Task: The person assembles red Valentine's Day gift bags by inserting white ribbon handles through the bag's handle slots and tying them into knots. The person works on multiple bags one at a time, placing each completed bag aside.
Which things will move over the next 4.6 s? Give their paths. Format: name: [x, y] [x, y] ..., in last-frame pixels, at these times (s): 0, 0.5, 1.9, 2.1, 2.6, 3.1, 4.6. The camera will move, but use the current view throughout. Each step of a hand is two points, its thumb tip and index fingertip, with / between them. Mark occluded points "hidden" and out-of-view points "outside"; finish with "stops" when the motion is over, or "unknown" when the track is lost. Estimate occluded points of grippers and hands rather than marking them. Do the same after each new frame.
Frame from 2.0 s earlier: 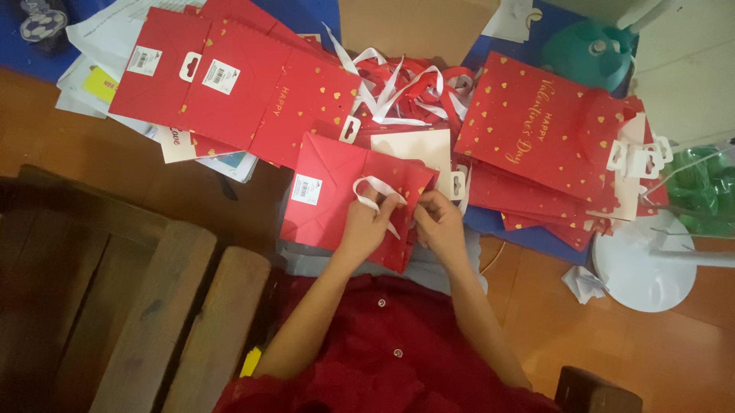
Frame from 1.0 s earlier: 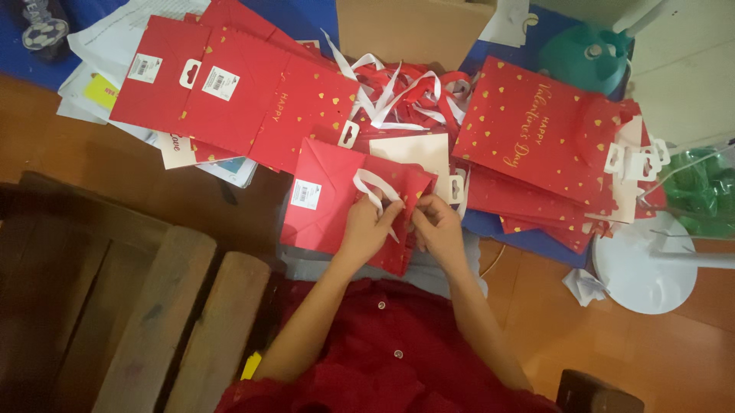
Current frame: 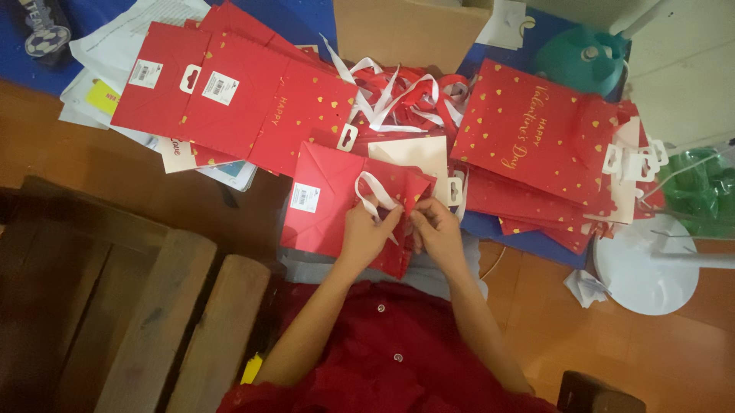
red Valentine's gift bag with gold hearts: [353, 210] [357, 214] [379, 204] [365, 196] [359, 196] [359, 196] [354, 204]
white ribbon handle: [373, 187] [340, 206] [423, 225] [411, 213] [397, 215] [399, 219] [412, 220]
left hand: [400, 208]/[394, 204] [354, 183]/[345, 176] [418, 226]/[412, 221] [406, 214]/[399, 212] [404, 217]/[397, 210] [400, 220]/[395, 215] [402, 228]/[396, 223]
right hand: [411, 208]/[409, 211] [413, 206]/[407, 211] [449, 180]/[438, 174] [438, 181]/[427, 178] [414, 222]/[409, 205] [414, 227]/[409, 214] [412, 229]/[411, 214]

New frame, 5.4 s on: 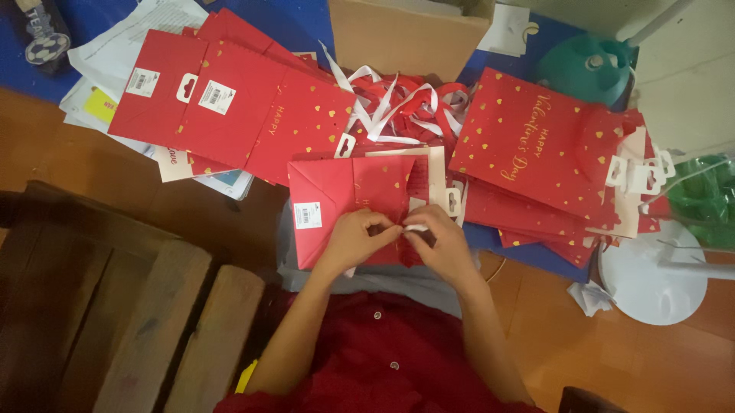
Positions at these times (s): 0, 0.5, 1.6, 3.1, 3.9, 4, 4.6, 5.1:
white ribbon handle: [413, 228] [396, 237] [400, 234] [421, 236] [406, 229] [412, 227] [410, 228] hidden
right hand: [409, 235]/[408, 223] [413, 233]/[415, 215] [417, 223]/[419, 216] [408, 234]/[411, 226] [414, 223]/[416, 219] [409, 227]/[412, 218] [407, 232]/[409, 224] [414, 229]/[415, 225]

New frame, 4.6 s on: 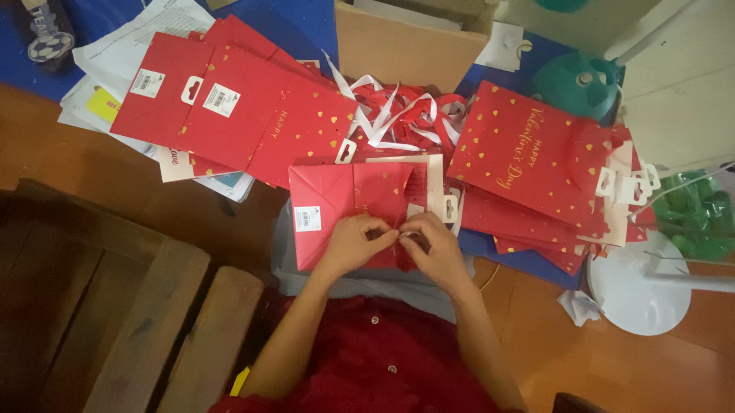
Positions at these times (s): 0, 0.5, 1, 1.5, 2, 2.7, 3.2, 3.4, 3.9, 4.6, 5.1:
white ribbon handle: [407, 234] hidden hidden hidden hidden [442, 286] [443, 288] [443, 288] [442, 289] [441, 288] hidden
left hand: [395, 235]/[389, 234] [401, 247]/[396, 235] [397, 250]/[394, 241] [392, 247]/[391, 243] [394, 242]/[389, 238] [394, 235]/[386, 234] [392, 234]/[389, 233] [393, 232]/[389, 231] [392, 233]/[389, 232] [395, 239]/[394, 234] [396, 244]/[391, 239]

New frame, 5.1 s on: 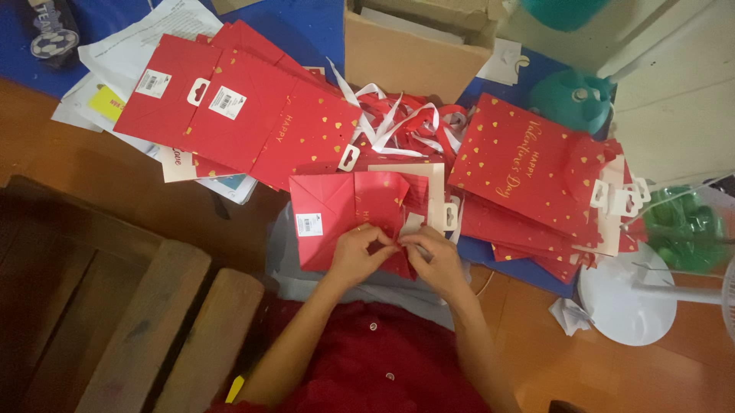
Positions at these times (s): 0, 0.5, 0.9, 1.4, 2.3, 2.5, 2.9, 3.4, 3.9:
red Valentine's gift bag with gold hearts: [351, 223] [351, 223] [351, 222] [353, 222] [354, 222] [355, 224] [352, 223] [342, 213] [304, 101]
white ribbon handle: hidden hidden hidden hidden [438, 268] [458, 228] [434, 128] stops
left hand: [394, 250]/[389, 245] [395, 246]/[386, 243] [397, 250]/[389, 245] [392, 244]/[387, 243] [398, 243]/[387, 240] [391, 241]/[380, 242] [386, 239]/[374, 243] [384, 229]/[381, 228] [375, 235]/[377, 229]
right hand: [410, 247]/[403, 240] [413, 245]/[403, 237] [414, 245]/[403, 239] [405, 248]/[403, 237] [434, 222]/[429, 223] [482, 163]/[475, 166] [432, 90]/[439, 55] [415, 229]/[413, 193] [395, 147]/[380, 127]

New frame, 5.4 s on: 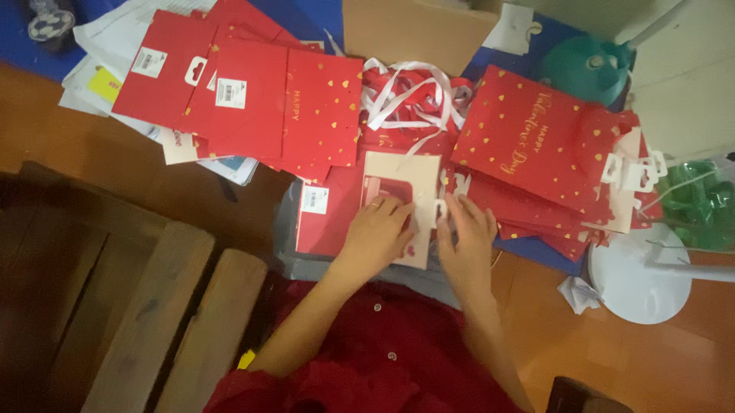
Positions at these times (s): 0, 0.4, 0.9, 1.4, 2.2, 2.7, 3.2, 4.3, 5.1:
white ribbon handle: [373, 189] [373, 189] [373, 189] hidden hidden hidden [399, 235] [400, 223] [395, 218]
left hand: [414, 232]/[412, 203] [414, 211]/[416, 187] [410, 205]/[406, 205] [402, 209]/[397, 204] [410, 207]/[404, 205] [410, 212]/[407, 205] [397, 205]/[396, 209] stops
right hand: [442, 220]/[449, 194] [419, 238]/[427, 201] [425, 231]/[424, 204] [418, 216]/[430, 189] [419, 219]/[420, 202] [418, 223]/[422, 200] [418, 217]/[418, 212] [418, 208]/[419, 204] [421, 211]/[417, 210]

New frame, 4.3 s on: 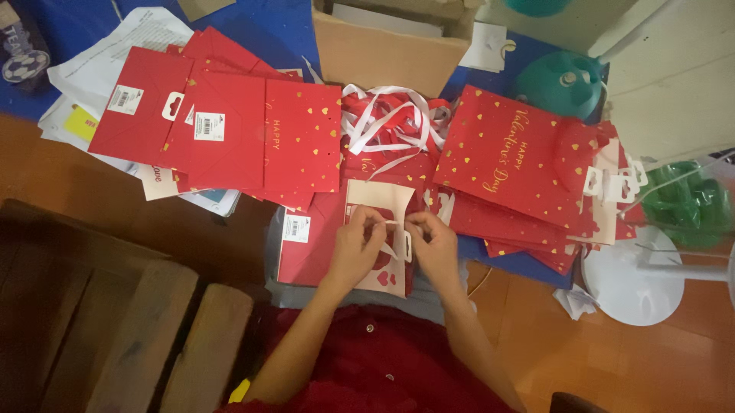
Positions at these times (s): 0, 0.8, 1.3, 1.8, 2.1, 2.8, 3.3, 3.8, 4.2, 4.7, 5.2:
left hand: [381, 224]/[380, 222] [386, 226]/[385, 225] [370, 214]/[371, 216] [375, 222]/[378, 223] [392, 228]/[386, 215] [395, 222]/[394, 216] [392, 229]/[389, 226] [399, 225]/[393, 224] stops
right hand: [407, 225]/[408, 221] [411, 228]/[406, 227] [410, 239]/[410, 246] [408, 228]/[406, 207] stops

